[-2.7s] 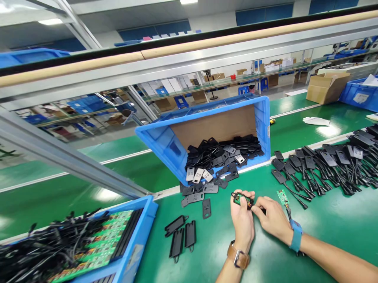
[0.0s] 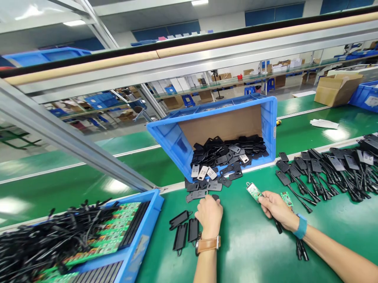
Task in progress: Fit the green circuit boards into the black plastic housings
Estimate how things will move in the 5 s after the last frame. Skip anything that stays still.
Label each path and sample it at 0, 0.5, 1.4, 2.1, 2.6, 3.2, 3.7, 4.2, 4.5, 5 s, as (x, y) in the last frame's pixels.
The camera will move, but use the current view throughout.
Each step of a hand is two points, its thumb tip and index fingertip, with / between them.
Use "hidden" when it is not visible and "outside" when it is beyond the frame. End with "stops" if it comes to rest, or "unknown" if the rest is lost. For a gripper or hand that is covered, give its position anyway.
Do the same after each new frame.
green circuit board with cables in black housing: (254, 192) (255, 193) (257, 192) (252, 196) (251, 196) (251, 196) (250, 196) (251, 198) (251, 199) (253, 193)
flat black housing cover: (215, 198) (243, 194) (257, 191) (253, 196) (252, 195) (251, 195) (250, 195) (251, 197) (251, 198) (253, 192)
left hand: (216, 200)/(212, 200) (243, 196)/(250, 190) (253, 201)/(258, 190) (250, 195)/(249, 187) (254, 197)/(250, 188) (253, 196)/(250, 188) (252, 197)/(251, 189) (253, 196)/(251, 192) (253, 196)/(253, 196) (259, 195)/(259, 190)
right hand: (258, 197)/(262, 204) (258, 196)/(263, 204) (260, 193)/(259, 198) (257, 201)/(258, 203) (257, 200)/(257, 204) (257, 200)/(257, 203) (256, 202)/(258, 203) (255, 206)/(255, 208) (255, 207)/(258, 210) (259, 196)/(259, 207)

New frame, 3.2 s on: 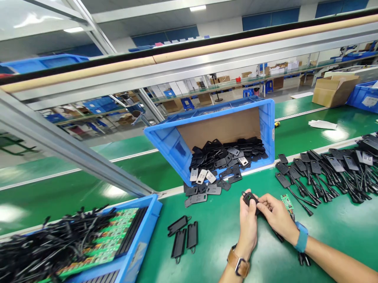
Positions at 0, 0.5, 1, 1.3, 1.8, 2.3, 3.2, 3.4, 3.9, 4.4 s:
green circuit board with cables in black housing: (250, 200) (250, 199) (251, 201) (250, 203) (253, 197) (261, 191) (283, 167) (298, 163) hidden hidden
flat black housing cover: (250, 199) (250, 198) (251, 200) (250, 202) (253, 196) (261, 191) (283, 166) (298, 162) hidden hidden
bunch of assembled black housings with cables: (304, 175) (304, 175) (304, 175) (304, 175) (304, 175) (304, 175) (304, 175) (304, 175) (307, 172) (320, 167)
left hand: (252, 200)/(250, 191) (252, 200)/(251, 192) (252, 199)/(251, 196) (253, 200)/(253, 199) (259, 199)/(259, 193) (257, 200)/(257, 190) (252, 197)/(253, 191) (242, 196)/(239, 189) (220, 196)/(216, 186) (222, 191)/(216, 183)
right hand: (257, 203)/(257, 207) (256, 206)/(258, 206) (255, 209)/(255, 211) (255, 210)/(258, 214) (259, 199)/(259, 210) (266, 190)/(267, 202) (285, 175)/(286, 170) (300, 169)/(303, 165) (283, 174)/(289, 162) (293, 171)/(300, 158)

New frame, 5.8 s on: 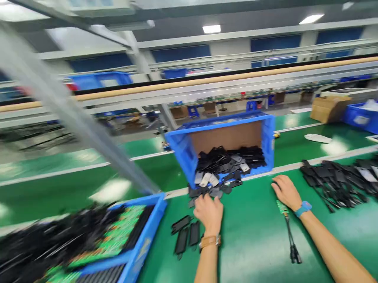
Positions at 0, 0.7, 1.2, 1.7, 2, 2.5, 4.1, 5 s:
green circuit board with two black cables: (282, 208) (282, 208) (282, 208) (282, 208) (282, 208) (282, 208) (282, 208) (260, 204)
black plastic housing base with loop: (194, 233) (194, 233) hidden hidden hidden (236, 200) hidden (239, 208)
left hand: (214, 198)/(208, 196) (216, 200)/(214, 198) (189, 227)/(173, 230) (211, 208)/(202, 206) (238, 197)/(235, 194) (238, 199)/(237, 196) (206, 213)/(196, 217) (259, 205)/(261, 199)

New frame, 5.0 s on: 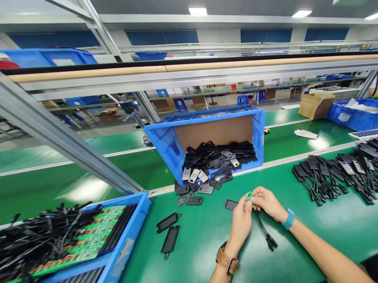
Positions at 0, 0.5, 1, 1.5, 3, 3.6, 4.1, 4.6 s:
green circuit board with two black cables: (251, 200) (247, 205) (248, 206) (250, 201) (251, 200) (250, 200) (246, 199) (240, 198)
left hand: (251, 201)/(252, 195) (248, 198)/(251, 196) (245, 197)/(252, 195) (250, 200)/(250, 193) (250, 200)/(249, 192) (250, 198)/(249, 193) (245, 196)/(245, 191) (236, 194)/(236, 189)
right hand: (250, 199)/(252, 198) (288, 173)/(288, 167) (284, 175)/(282, 171) (252, 198)/(248, 196) (252, 198)/(249, 198) (255, 194)/(256, 198) (263, 168)/(264, 169) (244, 208)/(244, 202)

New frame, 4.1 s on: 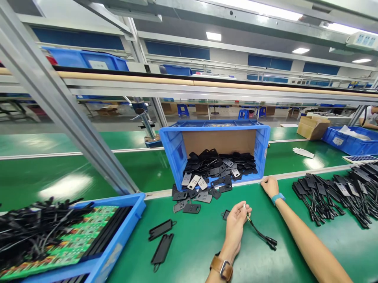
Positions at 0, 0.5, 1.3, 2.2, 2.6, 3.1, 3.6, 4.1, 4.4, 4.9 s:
black plastic housing base with loop: (226, 215) (229, 217) (233, 219) (234, 218) (235, 208) (240, 216) (241, 218) (241, 218) (239, 216) (236, 215)
left hand: (247, 207)/(246, 203) (238, 204)/(237, 200) (235, 208)/(236, 201) (232, 224)/(239, 212) (236, 204)/(236, 199) (244, 207)/(245, 204) (246, 208)/(247, 204) (245, 209)/(246, 204) (249, 213)/(246, 204) (244, 209)/(240, 201)
right hand: (263, 181)/(265, 183) (244, 220)/(244, 214) (251, 214)/(253, 213) (249, 220)/(251, 218) (250, 219)/(253, 218) (247, 224)/(247, 222) (247, 223)/(243, 217) (248, 226)/(241, 217) (246, 226)/(242, 216) (244, 226)/(244, 226)

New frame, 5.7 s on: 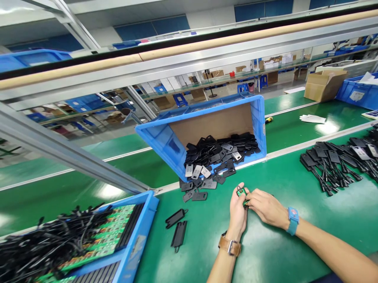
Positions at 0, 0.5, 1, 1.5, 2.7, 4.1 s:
right hand: (251, 207)/(247, 210) (247, 208)/(252, 210) (247, 207)/(253, 215) (246, 207)/(251, 215) (247, 205)/(255, 214) (247, 197)/(251, 201)

